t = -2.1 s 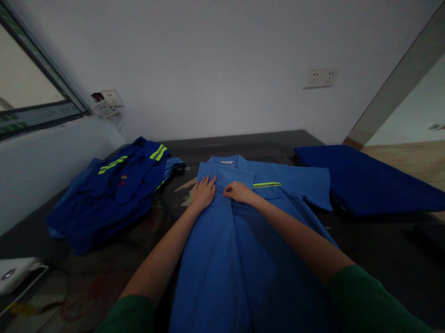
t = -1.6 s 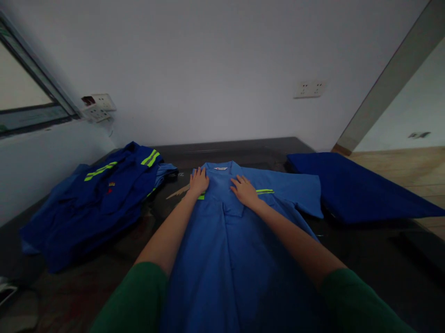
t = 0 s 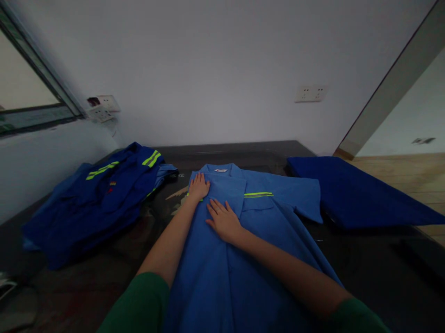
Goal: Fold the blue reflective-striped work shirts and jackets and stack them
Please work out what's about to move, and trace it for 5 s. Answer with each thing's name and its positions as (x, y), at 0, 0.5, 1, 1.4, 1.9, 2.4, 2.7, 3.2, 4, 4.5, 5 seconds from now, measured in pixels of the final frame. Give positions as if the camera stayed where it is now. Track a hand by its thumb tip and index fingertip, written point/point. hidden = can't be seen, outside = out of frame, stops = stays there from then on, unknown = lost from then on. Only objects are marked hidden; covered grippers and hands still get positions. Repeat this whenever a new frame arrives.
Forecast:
light blue short-sleeved work shirt: (236, 239) (235, 238) (235, 248) (240, 251) (240, 253) (245, 269) (230, 275) (222, 273) (221, 240) (222, 232) (220, 237)
right hand: (206, 220)/(206, 206) (206, 221)/(207, 204) (225, 245)/(218, 231) outside outside outside/(332, 330) outside/(251, 328) outside (245, 176)/(240, 175) (241, 169)/(241, 170) (230, 188)/(227, 190)

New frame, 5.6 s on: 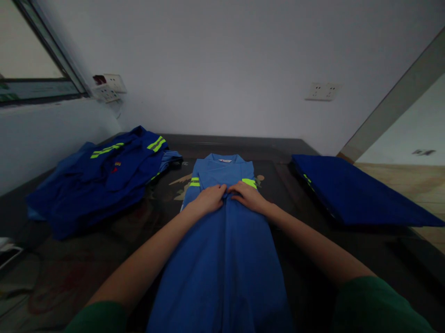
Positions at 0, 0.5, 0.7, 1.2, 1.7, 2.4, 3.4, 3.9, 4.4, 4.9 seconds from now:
left hand: (221, 199)/(226, 193) (223, 193)/(225, 194) (223, 193)/(224, 194) (219, 201)/(223, 197) (218, 205)/(223, 201) (219, 208)/(223, 206) (224, 207)/(228, 202) (228, 216)/(230, 202) (240, 201)/(240, 189) (239, 201)/(240, 188)
right hand: (232, 198)/(228, 193) (231, 201)/(227, 195) (231, 201)/(224, 201) (237, 197)/(229, 196) (228, 199)/(228, 196) (226, 196)/(226, 198) (228, 186)/(225, 186) (234, 187)/(231, 181) (242, 171)/(244, 164) (244, 172)/(247, 166)

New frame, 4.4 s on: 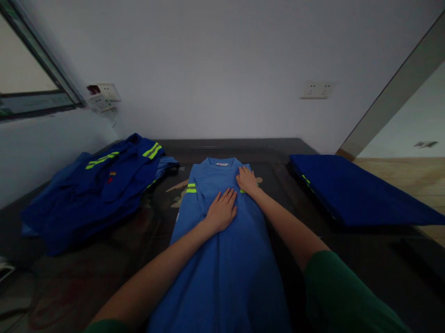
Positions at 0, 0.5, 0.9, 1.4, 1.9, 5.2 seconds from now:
light blue short-sleeved work shirt: (220, 235) (219, 233) (219, 234) (219, 233) (221, 244) (251, 315)
left hand: (237, 206)/(237, 193) (236, 207)/(237, 193) (231, 197)/(232, 190) stops
right hand: (239, 175)/(240, 168) (241, 175)/(244, 169) (239, 173)/(240, 166) (238, 175)/(240, 168) (247, 199)/(246, 183) (360, 269)/(327, 232)

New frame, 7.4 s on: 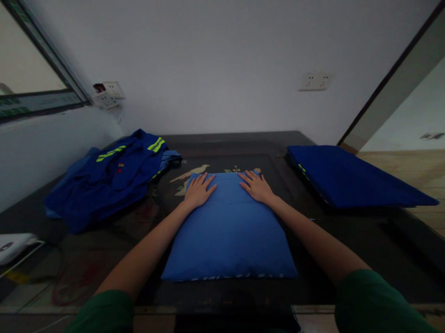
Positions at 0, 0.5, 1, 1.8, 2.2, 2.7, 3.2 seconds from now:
left hand: (214, 187)/(213, 176) (192, 185)/(190, 176) (174, 265)/(177, 237) (175, 258)/(177, 244) (227, 250)/(228, 229) (200, 253)/(198, 229) (217, 203)/(215, 192)
right hand: (240, 185)/(239, 175) (255, 185)/(254, 173) (293, 267)/(286, 244) (285, 259)/(281, 243) (232, 249)/(229, 227) (263, 251)/(271, 228) (243, 205)/(250, 191)

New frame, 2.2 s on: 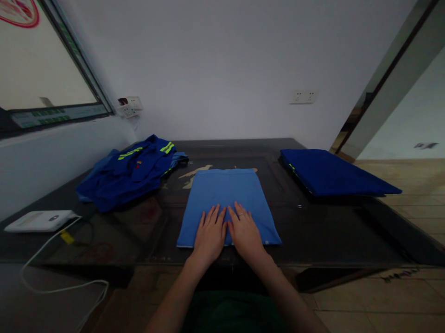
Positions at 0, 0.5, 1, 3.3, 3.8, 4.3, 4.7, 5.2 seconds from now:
light blue short-sleeved work shirt: (227, 205) (227, 204) (228, 205) (233, 201) (304, 150) (330, 170) (328, 172) (331, 170)
left hand: (226, 222)/(227, 208) (205, 224)/(203, 209) (219, 190)/(217, 182) (211, 172)/(213, 171) (271, 122)/(270, 118) (296, 150)/(294, 150) (294, 155)/(283, 146) (325, 168)/(328, 159)
right hand: (231, 220)/(228, 206) (255, 225)/(263, 209) (240, 190)/(246, 181) (283, 205)/(272, 185) (368, 134)/(352, 124) (386, 175)/(380, 171) (385, 182)/(385, 175) (365, 168)/(361, 165)

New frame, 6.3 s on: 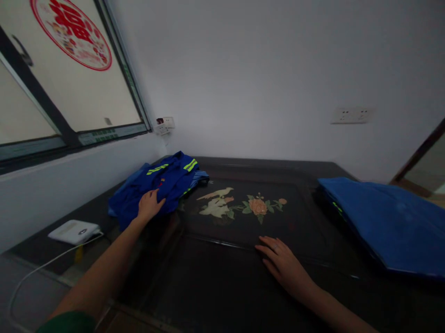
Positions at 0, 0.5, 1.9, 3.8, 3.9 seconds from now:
dark blue reflective-striped jacket: (159, 185) (159, 186) (227, 254) (243, 246) (241, 248)
left hand: (166, 200)/(162, 192) (157, 194)/(156, 196) (276, 206)/(283, 217) (183, 163)/(183, 165) (194, 179)/(193, 180)
right hand: (267, 259)/(256, 249) (266, 259)/(255, 248) (287, 232)/(278, 223) unknown

